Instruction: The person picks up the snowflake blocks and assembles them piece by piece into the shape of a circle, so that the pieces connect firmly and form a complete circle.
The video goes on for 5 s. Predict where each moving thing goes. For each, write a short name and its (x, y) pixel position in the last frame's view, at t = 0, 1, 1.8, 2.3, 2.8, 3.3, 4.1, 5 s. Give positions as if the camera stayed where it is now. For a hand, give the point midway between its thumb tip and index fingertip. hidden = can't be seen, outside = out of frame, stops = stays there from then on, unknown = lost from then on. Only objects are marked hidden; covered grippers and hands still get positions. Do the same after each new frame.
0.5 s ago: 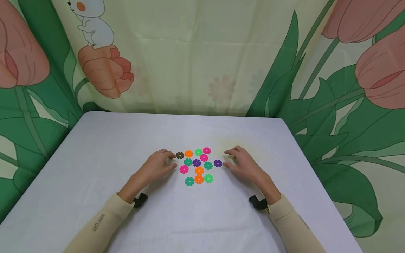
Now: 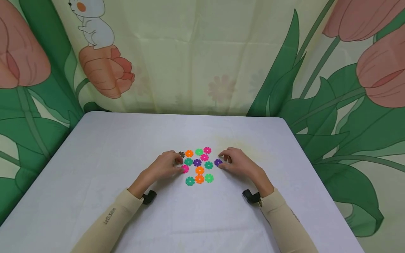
pink snowflake block: (185, 169) (183, 168) (182, 168) (183, 167) (185, 162) (187, 160) (194, 161) (195, 162)
purple snowflake block: (218, 162) (218, 162) (218, 162) (218, 162) (218, 162) (215, 162) (202, 162) (201, 164)
left hand: (184, 169) (186, 170) (185, 169) (184, 167) (186, 167) (188, 163) (193, 165) (195, 167)
right hand: (220, 163) (219, 164) (220, 164) (221, 163) (222, 164) (220, 163) (207, 162) (205, 165)

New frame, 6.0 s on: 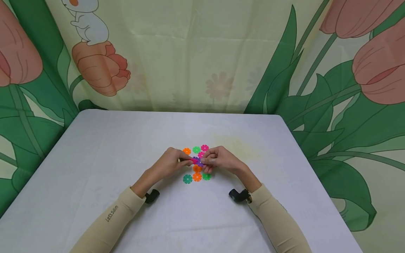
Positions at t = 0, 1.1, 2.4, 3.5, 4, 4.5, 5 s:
pink snowflake block: (194, 161) (194, 161) (193, 152) stops
right hand: (204, 163) (204, 165) (203, 160) (216, 157) (208, 164) stops

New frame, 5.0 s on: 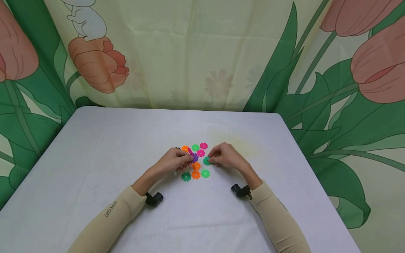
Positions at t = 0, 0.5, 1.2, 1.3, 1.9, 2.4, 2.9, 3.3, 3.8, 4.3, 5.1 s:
teal snowflake block: (207, 160) (207, 161) (203, 156) (202, 156) (200, 155) (201, 155) (199, 155) stops
right hand: (210, 162) (211, 162) (207, 158) (206, 158) (204, 157) stops

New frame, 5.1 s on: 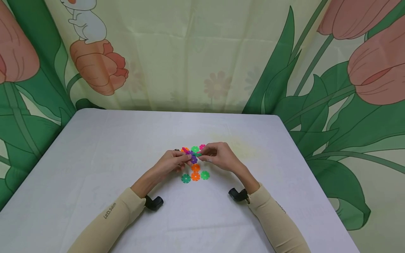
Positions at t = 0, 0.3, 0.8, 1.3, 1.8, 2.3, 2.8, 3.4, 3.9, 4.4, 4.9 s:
light green snowflake block: (205, 175) (205, 175) (204, 175) (205, 175) (206, 170) (204, 162) (203, 158) (200, 160) stops
right hand: (202, 159) (205, 168) (207, 178) (207, 178) (207, 174) (208, 170) (205, 163) (203, 165) stops

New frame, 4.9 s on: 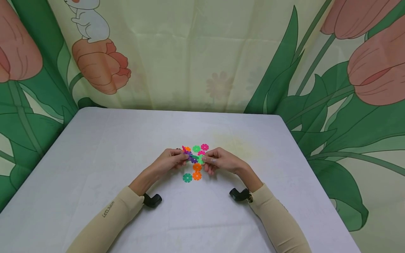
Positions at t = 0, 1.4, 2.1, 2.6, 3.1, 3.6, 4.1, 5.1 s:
pink snowflake block: (184, 148) (189, 146) (188, 144) (186, 140) (181, 138) (182, 138) (181, 138) (184, 141)
purple snowflake block: (188, 155) (189, 153) (187, 151) (184, 147) (180, 144) (181, 145) (180, 145) (183, 148)
teal snowflake block: (194, 157) (193, 158) (192, 156) (188, 153) (184, 150) (184, 151) (184, 151) (187, 152)
light green snowflake block: (200, 160) (198, 162) (195, 161) (192, 158) (187, 154) (188, 155) (188, 155) (191, 156)
teal snowflake block: (187, 178) (187, 178) (187, 178) (187, 178) (187, 178) (188, 178) (188, 179) (200, 162)
left hand: (189, 160) (189, 158) (194, 168) (190, 163) (186, 160) (186, 161) (186, 160) (190, 162)
right hand: (205, 165) (203, 170) (201, 168) (199, 169) (190, 180) (190, 181) (190, 181) (203, 164)

